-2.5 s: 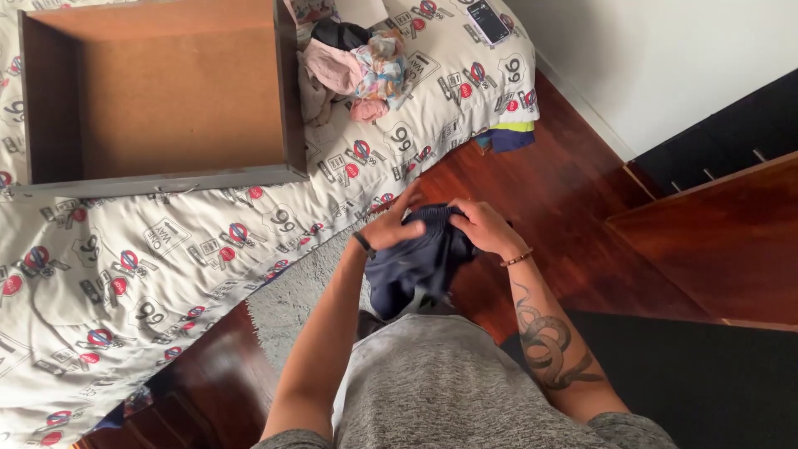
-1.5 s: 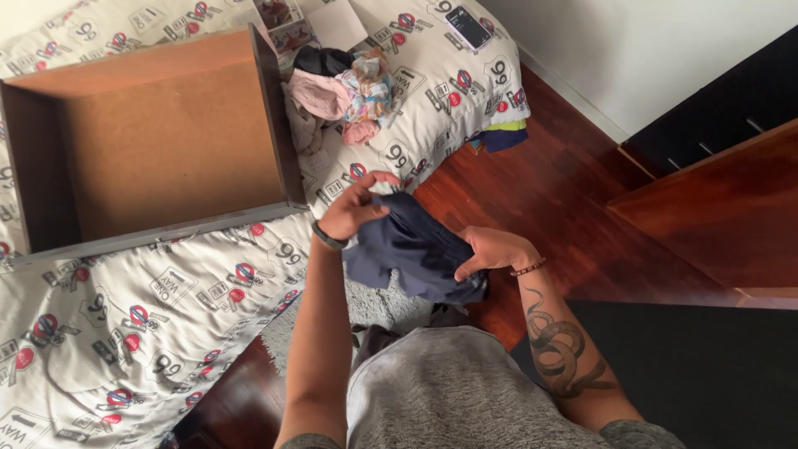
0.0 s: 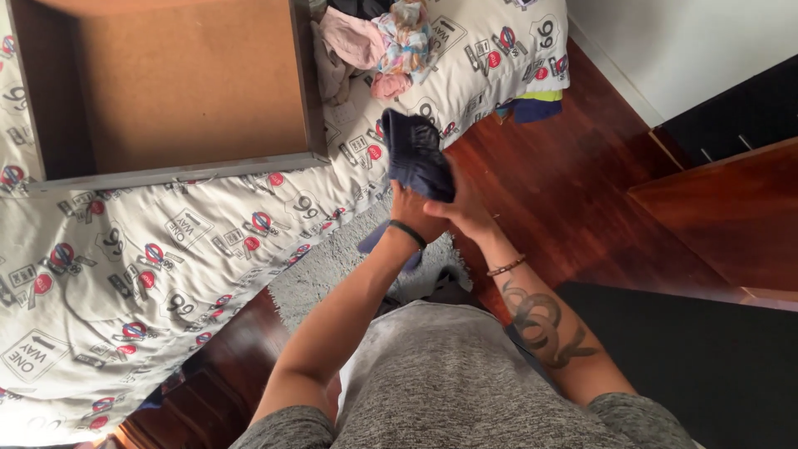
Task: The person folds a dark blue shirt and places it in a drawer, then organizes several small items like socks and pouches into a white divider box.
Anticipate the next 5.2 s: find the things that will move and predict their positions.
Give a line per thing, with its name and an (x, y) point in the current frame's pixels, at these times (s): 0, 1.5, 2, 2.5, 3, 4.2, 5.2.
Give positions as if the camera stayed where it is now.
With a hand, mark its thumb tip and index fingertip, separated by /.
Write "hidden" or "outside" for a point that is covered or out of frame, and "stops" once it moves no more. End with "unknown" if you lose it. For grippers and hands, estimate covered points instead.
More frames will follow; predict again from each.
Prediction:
dark blue garment: (416, 160) (425, 177) (409, 217) (297, 217) (234, 218) (202, 113) (222, 125)
left hand: (464, 194)/(449, 209) (405, 167)/(362, 148) (393, 224)/(377, 197) (258, 225)/(261, 214) (146, 163)/(142, 142) (159, 109)/(154, 108) (183, 127)/(180, 139)
right hand: (410, 213)/(425, 153) (455, 168)/(452, 158) (427, 192)/(430, 177) (336, 194)/(343, 193) (267, 139)/(287, 136) (223, 71)/(226, 53) (245, 104)/(264, 101)

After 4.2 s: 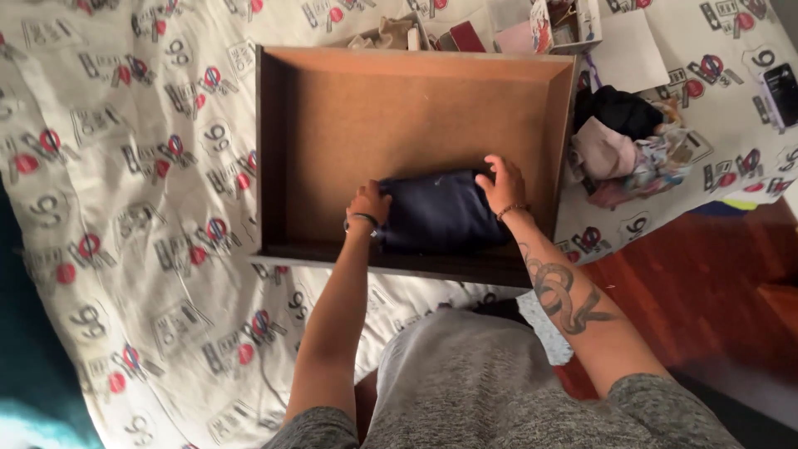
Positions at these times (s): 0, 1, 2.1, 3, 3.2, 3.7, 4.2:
dark blue garment: (439, 212) (439, 213) (465, 170) (506, 110) (515, 121) (500, 234) (512, 234)
left hand: (392, 197)/(379, 190) (405, 214)/(386, 216) (465, 197)/(471, 169) (503, 138)/(512, 101) (523, 153)/(539, 118) (508, 233)/(525, 232) (513, 211)/(522, 197)
right hand: (478, 177)/(487, 160) (470, 198)/(482, 192) (540, 181)/(535, 170) (555, 175)/(568, 157) stops

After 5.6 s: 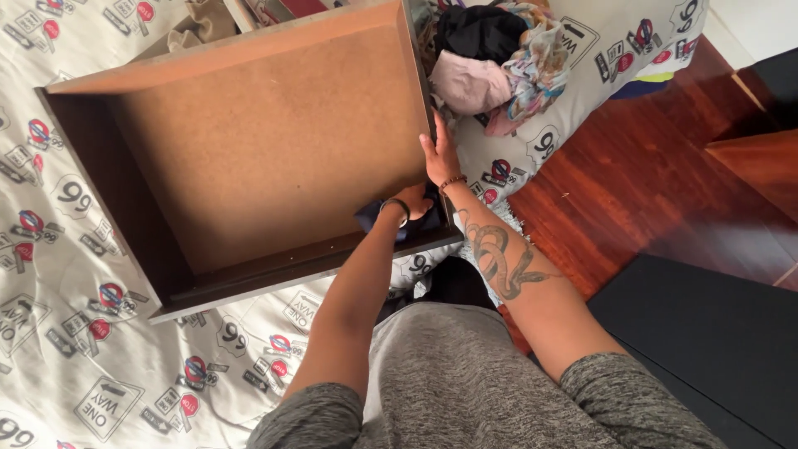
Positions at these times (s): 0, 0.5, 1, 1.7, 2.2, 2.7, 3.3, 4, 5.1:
dark blue garment: (401, 215) (375, 222) (389, 218) (387, 215) (370, 217) (385, 212) (385, 208) (380, 212) (206, 270)
left hand: (430, 203)/(426, 184) (404, 216)/(421, 203) (428, 241)/(441, 230) (425, 236)/(445, 231) (413, 238)/(436, 235) (429, 231)/(442, 228) (430, 232)/(449, 233) (425, 236)/(442, 235) (253, 286)/(272, 279)

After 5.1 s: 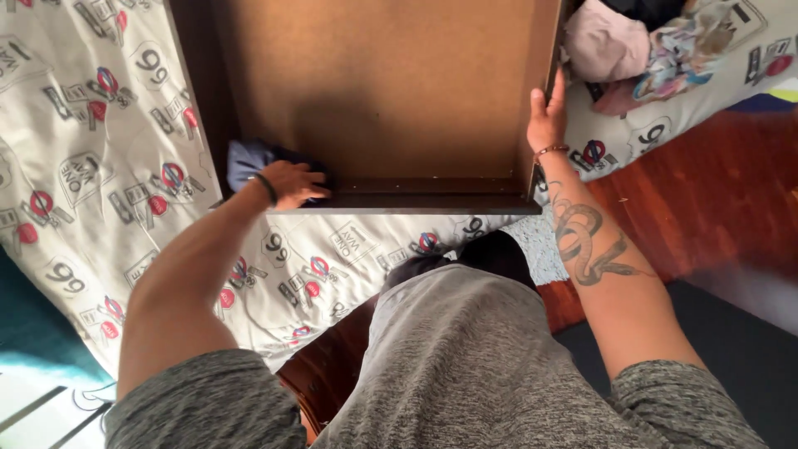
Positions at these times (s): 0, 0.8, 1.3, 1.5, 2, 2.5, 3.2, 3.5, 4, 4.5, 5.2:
dark blue garment: (264, 167) (456, 182) (311, 179) (227, 185) (315, 250) (260, 258) (137, 145) stops
brown wooden drawer: (374, 81) (374, 81) (374, 81) (374, 81) (347, 76) (301, 99) (353, 70) (348, 73) (355, 75) (368, 153) (390, 252)
left hand: (312, 194)/(331, 193) (507, 213)/(499, 217) (352, 213)/(351, 214) (275, 194)/(278, 200) (279, 243)/(276, 228) (196, 255)/(193, 243) (212, 155)/(177, 133) (215, 108)/(185, 100) (199, 108)/(202, 113) (193, 215)/(198, 229) (277, 344)/(283, 352)
right hand: (538, 89)/(560, 65) (535, 84)/(557, 59) (539, 85)/(562, 62) (538, 80)/(562, 56) (497, 87)/(498, 66) (293, 210)/(286, 212) (410, 138)/(407, 125) (500, 115)/(532, 88) (510, 114)/(535, 118) (543, 171)/(558, 164) (537, 212)/(557, 206)

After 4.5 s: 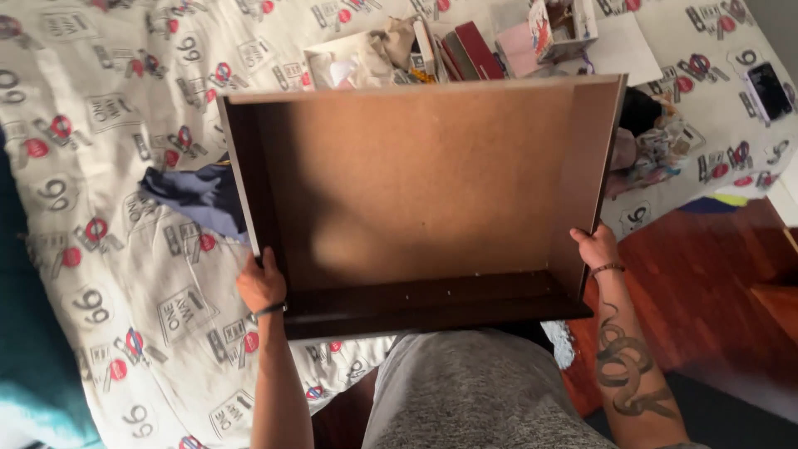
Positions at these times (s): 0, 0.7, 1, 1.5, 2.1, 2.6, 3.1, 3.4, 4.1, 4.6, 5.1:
brown wooden drawer: (426, 206) (428, 303) (426, 302) (419, 248) (413, 228) stops
yellow rubber band: hidden hidden hidden hidden hidden hidden (491, 274) (486, 300) (375, 328) (308, 340) (241, 352)
left hand: (266, 247)/(263, 262) (307, 396)/(309, 408) (309, 401)/(311, 412) (296, 331)/(293, 341) (298, 298)/(294, 309) (342, 314)/(314, 302) (498, 306)/(484, 290) (509, 323)/(504, 320) (365, 363)/(362, 358) (175, 385)/(169, 382) (178, 372)/(169, 367)
right hand: (568, 229)/(578, 226) (561, 268)/(575, 266) (554, 263)/(564, 259) (550, 224)/(560, 220) (541, 198)/(549, 199) (552, 195)/(556, 181) (504, 278)/(499, 270) (502, 314)/(497, 307) (379, 344)/(373, 337) (296, 349)/(288, 344) (295, 326)/(290, 320)

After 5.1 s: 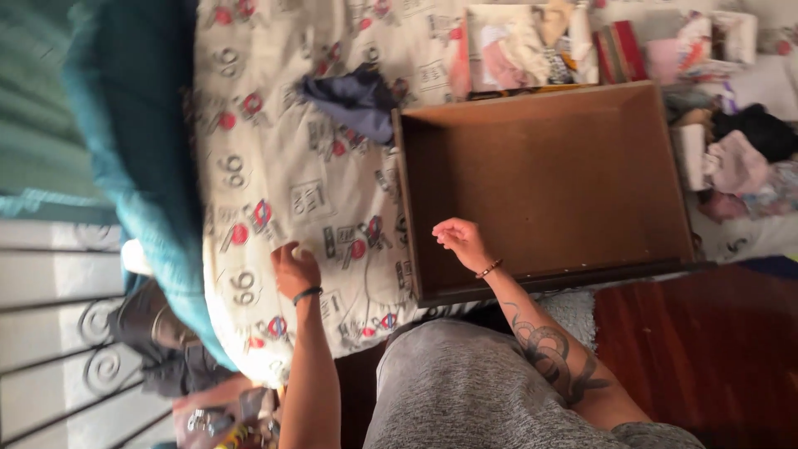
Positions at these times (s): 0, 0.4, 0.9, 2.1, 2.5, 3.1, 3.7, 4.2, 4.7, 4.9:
yellow rubber band: (353, 257) (301, 252) stops
white box of small clothes: (526, 50) (526, 50) (526, 50) (548, 15) (550, 93) (528, 196) (527, 203) (515, 207) stops
cream sock: (527, 47) (527, 47) (527, 47) (527, 47) (527, 47) (527, 47) (527, 47) (503, 200) (539, 211) (549, 207)
left hand: (304, 253)/(298, 246) (371, 196)/(371, 188) (492, 105)/(491, 104) (481, 52)/(473, 44) (480, 128)/(476, 117) (467, 239)/(461, 226) (471, 244)/(462, 229) (474, 226)/(469, 220) (480, 227)/(473, 221) (490, 226)/(479, 221)
right hand: (441, 236)/(436, 230) (504, 214)/(500, 208) (603, 116)/(600, 115) (626, 63)/(628, 73) (627, 151)/(624, 154) (605, 246)/(600, 241) (601, 232)/(602, 214) (509, 223)/(511, 203) (548, 208)/(552, 189) (607, 163)/(603, 162)

